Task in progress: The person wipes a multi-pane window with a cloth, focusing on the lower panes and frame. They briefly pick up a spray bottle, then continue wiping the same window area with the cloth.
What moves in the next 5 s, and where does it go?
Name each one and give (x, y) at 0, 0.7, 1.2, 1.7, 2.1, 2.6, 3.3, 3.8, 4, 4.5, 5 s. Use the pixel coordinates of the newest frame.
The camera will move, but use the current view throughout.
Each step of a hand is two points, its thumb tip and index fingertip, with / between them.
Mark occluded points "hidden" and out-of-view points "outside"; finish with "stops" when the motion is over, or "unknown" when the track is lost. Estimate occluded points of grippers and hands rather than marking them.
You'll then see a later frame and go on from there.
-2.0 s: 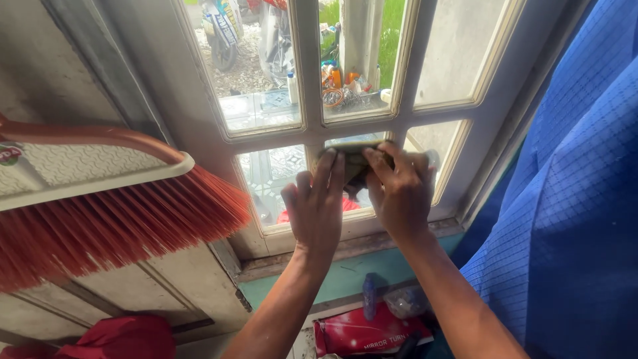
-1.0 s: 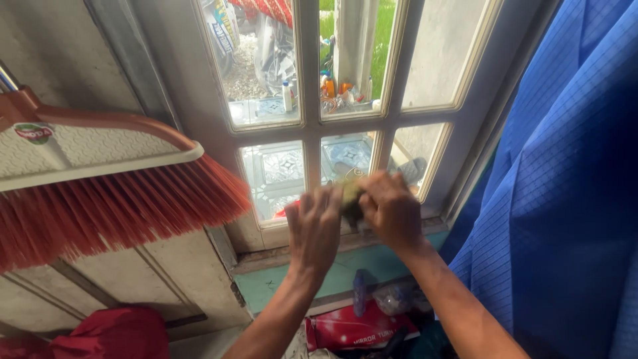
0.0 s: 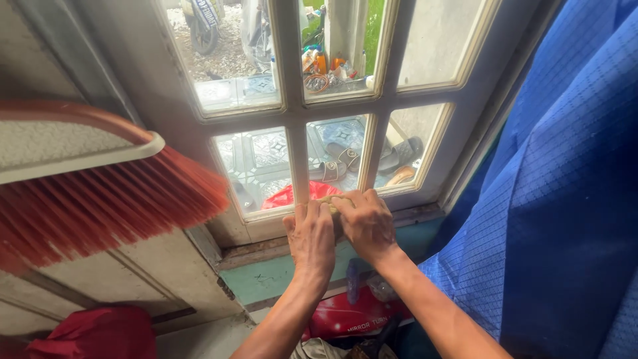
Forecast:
olive green cloth: (335, 209) (335, 205) (329, 138) (338, 135) (337, 181) (325, 205) (348, 148) (338, 143) (344, 143) (339, 208) (347, 207)
left hand: (321, 221)/(326, 219) (325, 219)/(326, 211) (305, 150)/(314, 132) (320, 147)/(330, 130) (321, 195)/(330, 180) (320, 223)/(321, 222) (330, 162)/(340, 144) (318, 149)/(327, 135) (324, 152)/(335, 135) (327, 218)/(329, 214) (339, 215)/(342, 213)
right hand: (341, 214)/(332, 203) (343, 205)/(336, 198) (343, 140)/(331, 128) (352, 154)/(346, 125) (353, 199)/(344, 177) (333, 217)/(324, 207) (371, 158)/(361, 137) (356, 148)/(344, 130) (358, 146)/(352, 135) (345, 210)/(341, 205) (357, 212)/(349, 204)

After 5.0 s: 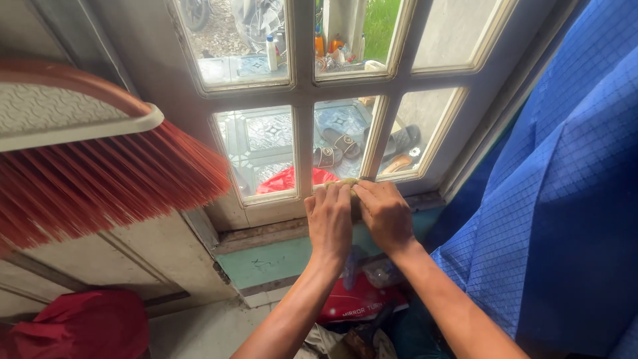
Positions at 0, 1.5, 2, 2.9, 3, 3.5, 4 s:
olive green cloth: (352, 192) (340, 186) (342, 196) (326, 240) (328, 243) (306, 263) (290, 251)
small purple spray bottle: (350, 271) (350, 271) (350, 271) (350, 271) (350, 271) (348, 267) (337, 232)
left hand: (344, 200)/(347, 198) (323, 189)/(330, 184) (328, 209)/(333, 202) (323, 238)/(316, 233) (315, 240)/(312, 236) (289, 255)/(291, 252) (276, 236)/(278, 211)
right hand: (362, 198)/(354, 189) (354, 186)/(347, 179) (353, 198)/(345, 189) (347, 237)/(333, 238) (362, 238)/(348, 236) (341, 261)/(348, 259) (337, 199)/(327, 182)

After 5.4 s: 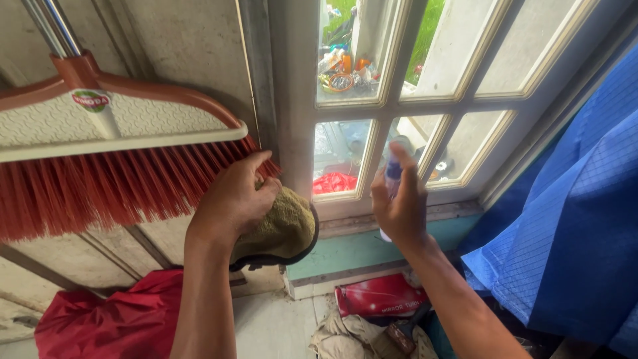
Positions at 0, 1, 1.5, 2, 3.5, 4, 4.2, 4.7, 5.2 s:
olive green cloth: (281, 229) (284, 228) (322, 234) (377, 274) (356, 253) (365, 237) (367, 239) (363, 167) (358, 157)
small purple spray bottle: (392, 191) (377, 190) (403, 221) (403, 259) (334, 299) stops
red-bristled broom: (112, 145) (114, 145) (142, 145) (184, 146) stops
left hand: (274, 178)/(267, 151) (278, 178)/(271, 152) (324, 186)/(317, 167) (383, 258)/(373, 246) (345, 250)/(341, 226) (350, 234)/(339, 236) (343, 229)/(348, 237) (334, 147)/(341, 142) (353, 149)/(355, 144)
right hand: (384, 177)/(390, 153) (369, 170)/(380, 142) (397, 201)/(405, 177) (395, 256)/(396, 244) (366, 238)/(356, 229) (380, 217)/(373, 225) (383, 220)/(389, 234) (394, 171)/(415, 155) (353, 171)/(368, 148)

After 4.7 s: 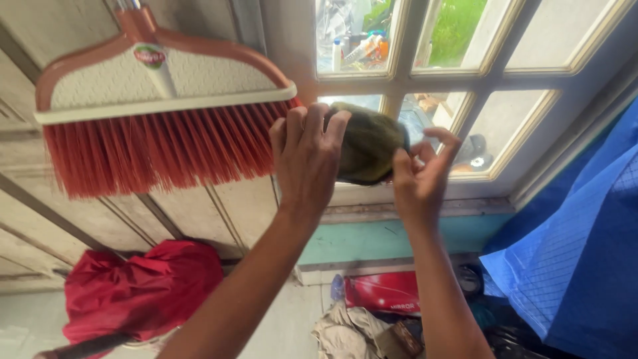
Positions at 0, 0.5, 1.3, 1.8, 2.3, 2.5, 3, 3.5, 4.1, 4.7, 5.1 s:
olive green cloth: (365, 145) (363, 136) (342, 126) (340, 187) (347, 187) (354, 191) (345, 197) (376, 200) (340, 193) (379, 166) (397, 115)
left hand: (334, 121)/(341, 115) (354, 124)/(356, 118) (322, 129)/(329, 122) (328, 192)/(328, 192) (334, 195)/(335, 193) (344, 190)/(344, 192) (332, 193)/(333, 190) (358, 196)/(364, 190) (326, 197)/(327, 194) (377, 172)/(371, 156) (395, 122)/(378, 99)
right hand: (403, 153)/(427, 135) (361, 152)/(377, 127) (355, 128)/(353, 119) (351, 199)/(346, 182) (357, 201)/(348, 182) (367, 202)/(360, 183) (353, 204)/(349, 184) (384, 204)/(380, 194) (341, 200)/(339, 185) (384, 174)/(384, 158) (404, 121)/(406, 101)

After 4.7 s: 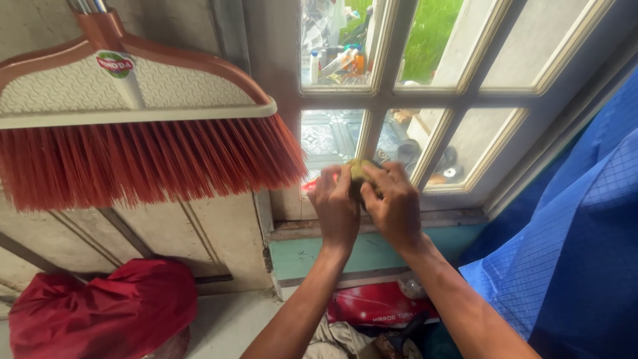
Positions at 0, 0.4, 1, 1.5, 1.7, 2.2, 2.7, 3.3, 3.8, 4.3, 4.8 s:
olive green cloth: (359, 177) (377, 127) (367, 188) (346, 186) (347, 137) (309, 132) (307, 187) (301, 190) (330, 144) (340, 135) (312, 153)
red-bristled broom: (137, 116) (137, 116) (137, 116) (137, 116) (137, 116) (100, 119) (84, 118) (87, 122) (83, 126) (90, 115) (89, 119)
left hand: (357, 183)/(351, 166) (375, 134)/(358, 111) (348, 193)/(351, 176) (340, 195)/(333, 193) (317, 170)/(298, 123) (260, 163)/(246, 124) (258, 156)/(242, 131) (266, 158)/(246, 129) (269, 158)/(242, 125) (275, 159)/(250, 128) (275, 163)/(250, 129)
right hand: (364, 185)/(364, 169) (384, 133)/(386, 113) (372, 195)/(368, 184) (345, 198)/(344, 187) (348, 147)/(357, 124) (305, 139)/(307, 117) (308, 197)/(306, 188) (303, 194)/(300, 193) (335, 152)/(335, 134) (346, 148)/(349, 117) (316, 164)/(311, 145)

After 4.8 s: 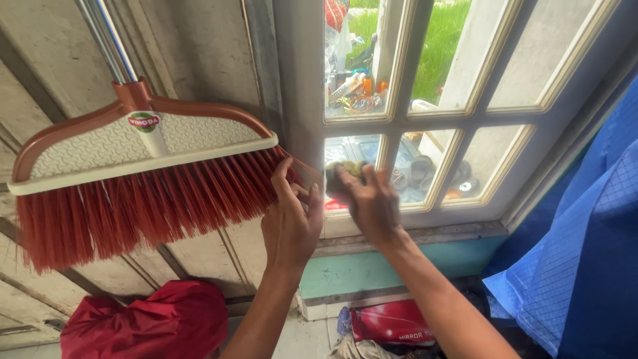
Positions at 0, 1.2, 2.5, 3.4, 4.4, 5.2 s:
olive green cloth: (343, 178) (343, 199) (358, 155) (326, 218) (368, 148) (365, 156)
red-bristled broom: (158, 162) (164, 159) (168, 157) (159, 161) (173, 158) (163, 155)
left hand: (315, 191)/(291, 161) (314, 191)/(293, 161) (324, 207)/(296, 170) (317, 201)/(290, 169) (329, 211)/(302, 175) (328, 223)/(312, 189)
right hand: (347, 188)/(341, 170) (336, 213)/(333, 203) (346, 172)/(339, 154) (329, 230)/(328, 233) (366, 159)/(368, 160) (368, 175)/(362, 166)

